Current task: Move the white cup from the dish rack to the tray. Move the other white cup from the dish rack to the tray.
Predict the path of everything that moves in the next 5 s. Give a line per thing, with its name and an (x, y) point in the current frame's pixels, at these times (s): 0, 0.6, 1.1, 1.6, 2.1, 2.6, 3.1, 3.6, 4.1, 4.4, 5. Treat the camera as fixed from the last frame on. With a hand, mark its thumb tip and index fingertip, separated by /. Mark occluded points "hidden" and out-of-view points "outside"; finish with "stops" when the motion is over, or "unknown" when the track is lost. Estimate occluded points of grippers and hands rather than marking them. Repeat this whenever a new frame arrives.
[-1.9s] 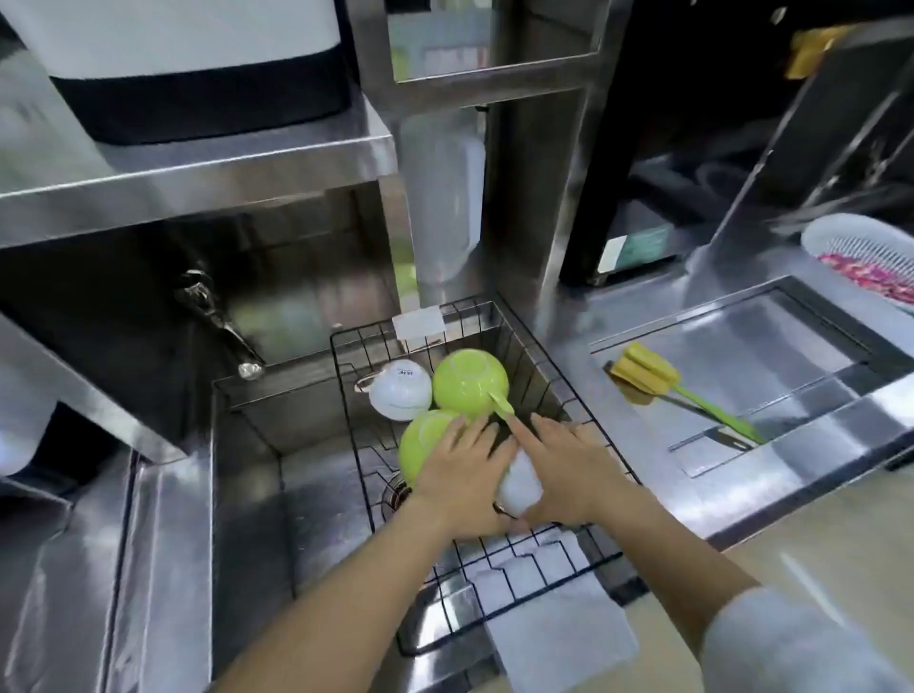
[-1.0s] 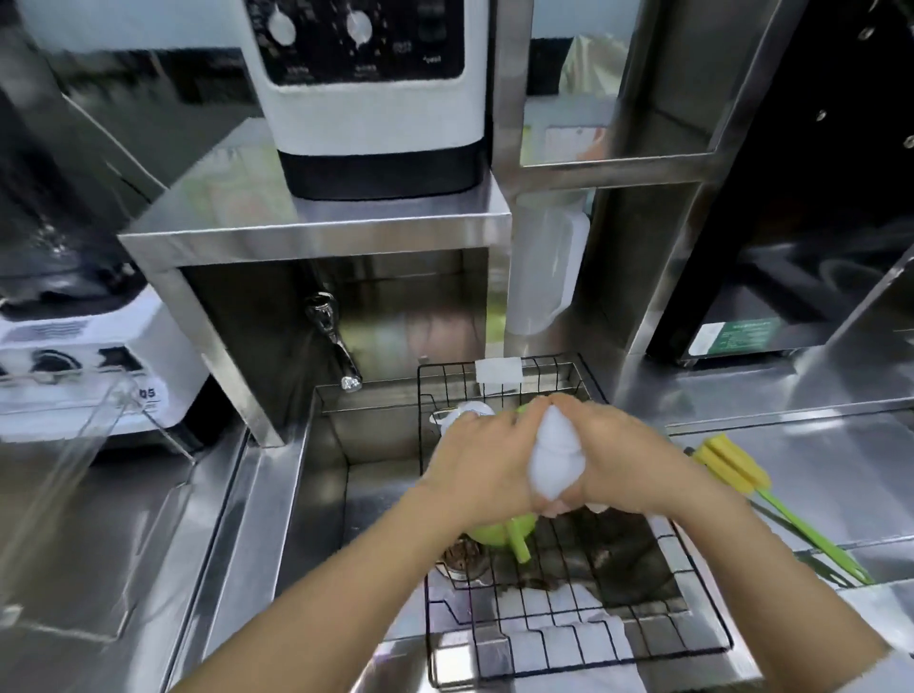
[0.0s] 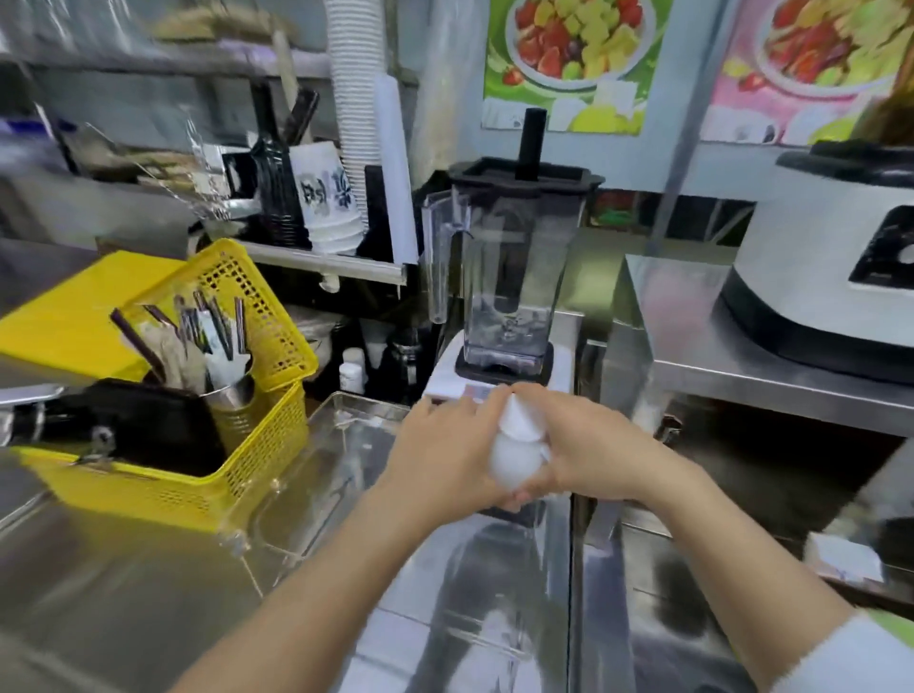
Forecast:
plain white cup: (517, 444) (498, 477) (486, 477) stops
white cup with logo: (818, 611) (818, 611) (818, 611) (818, 611) (814, 618) (901, 572) (819, 456) (420, 412) (384, 442) stops
left hand: (532, 481)/(507, 372) (513, 518)/(482, 412) (783, 499)/(749, 427) (868, 623)/(836, 559) (810, 634)/(799, 559) outside/(867, 531) (828, 513)/(804, 389) (423, 453)/(425, 371) (370, 480)/(392, 409) (380, 454)/(409, 380) (838, 549)/(845, 476)
right hand: (509, 502)/(495, 402) (507, 509)/(482, 420) (743, 526)/(739, 431) (903, 644)/(884, 571) (806, 634)/(804, 574) (905, 602)/(900, 519) (841, 507)/(860, 411) (391, 442)/(426, 356) (357, 460)/(394, 418) (373, 446)/(398, 393) (801, 544)/(819, 473)

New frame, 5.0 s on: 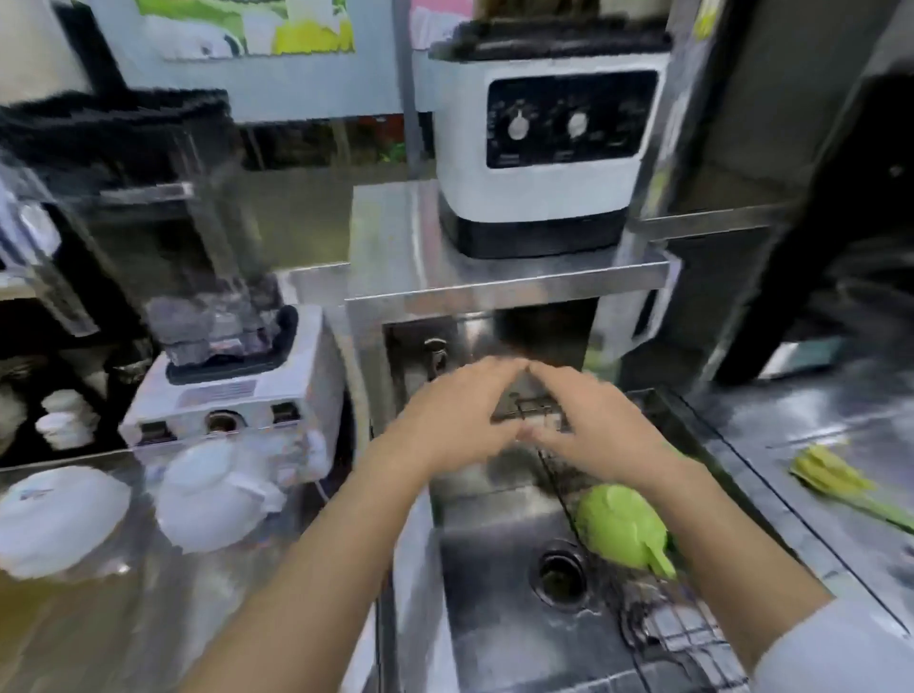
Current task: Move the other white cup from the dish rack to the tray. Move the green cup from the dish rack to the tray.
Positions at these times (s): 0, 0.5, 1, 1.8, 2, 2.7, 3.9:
green cup: (621, 524) (634, 526) (628, 534) (471, 390) (309, 424) (185, 591) (153, 633)
left hand: (534, 419)/(532, 351) (641, 555)/(640, 439) (640, 566)/(628, 465) (497, 464)/(451, 328) (320, 502)/(264, 355) (199, 687)/(130, 530) (479, 500)/(431, 427)
right hand: (513, 424)/(520, 355) (634, 568)/(653, 466) (635, 565)/(629, 473) (476, 469)/(446, 311) (316, 518)/(253, 351) (195, 681)/(131, 529) (459, 506)/(454, 402)

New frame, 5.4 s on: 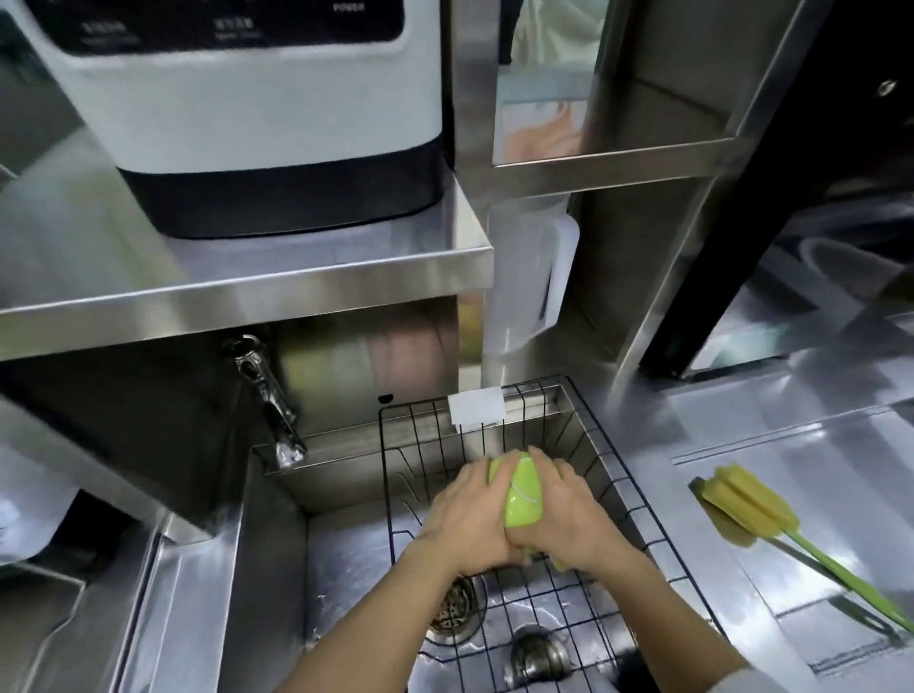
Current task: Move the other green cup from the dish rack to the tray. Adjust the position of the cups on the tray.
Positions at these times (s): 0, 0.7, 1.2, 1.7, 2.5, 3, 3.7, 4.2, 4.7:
green cup: (518, 490) outside hidden outside outside outside stops
left hand: (531, 562)/(520, 447) outside unknown
right hand: (506, 537)/(527, 444) outside unknown

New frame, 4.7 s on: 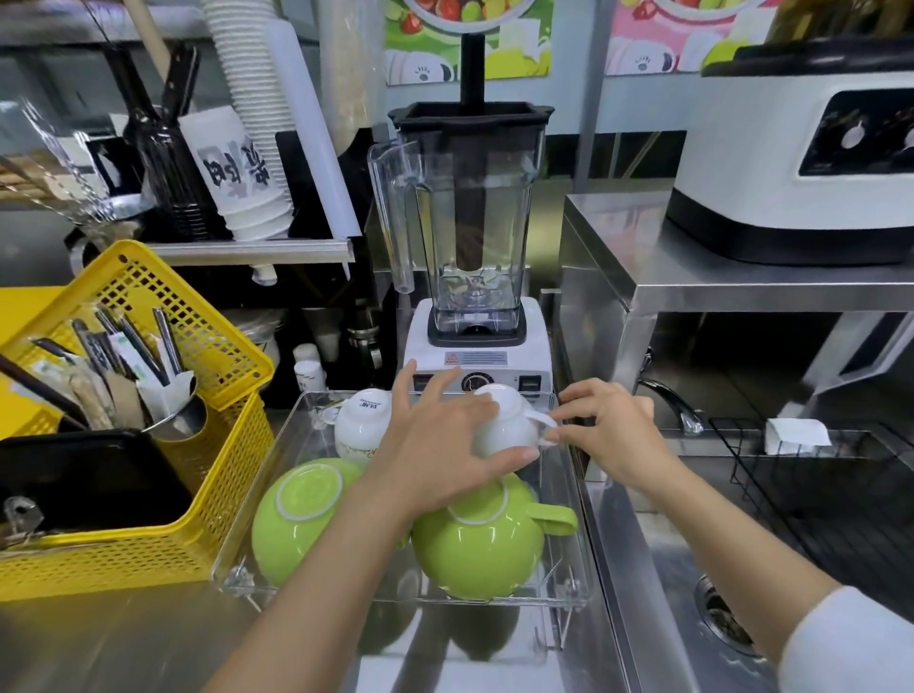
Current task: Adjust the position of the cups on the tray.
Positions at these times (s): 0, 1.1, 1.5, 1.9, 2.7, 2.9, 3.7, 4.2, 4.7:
plain white cup: (503, 423) (484, 444) stops
white cup with logo: (367, 424) (375, 426) (387, 414) (380, 425) (377, 411) (372, 423) (360, 433) (363, 433) (346, 431)
green cup: (314, 520) (314, 520) (314, 520) (314, 520) (314, 520) (314, 520) (314, 520) (314, 520) (291, 530)
left hand: (537, 451)/(508, 409) (385, 409)/(330, 396) (417, 409)/(343, 394) (397, 435)/(348, 403) (380, 455)/(362, 376) (363, 471)/(366, 392) (317, 444)/(339, 401) (370, 448)/(353, 402) (319, 542)/(334, 428)
right hand: (539, 426)/(538, 413) (445, 393)/(436, 387) (415, 417)/(397, 396) (405, 432)/(378, 391) (395, 445)/(369, 371) (378, 462)/(383, 389) (360, 462)/(389, 418) (403, 421)/(394, 418) (343, 554)/(364, 516)

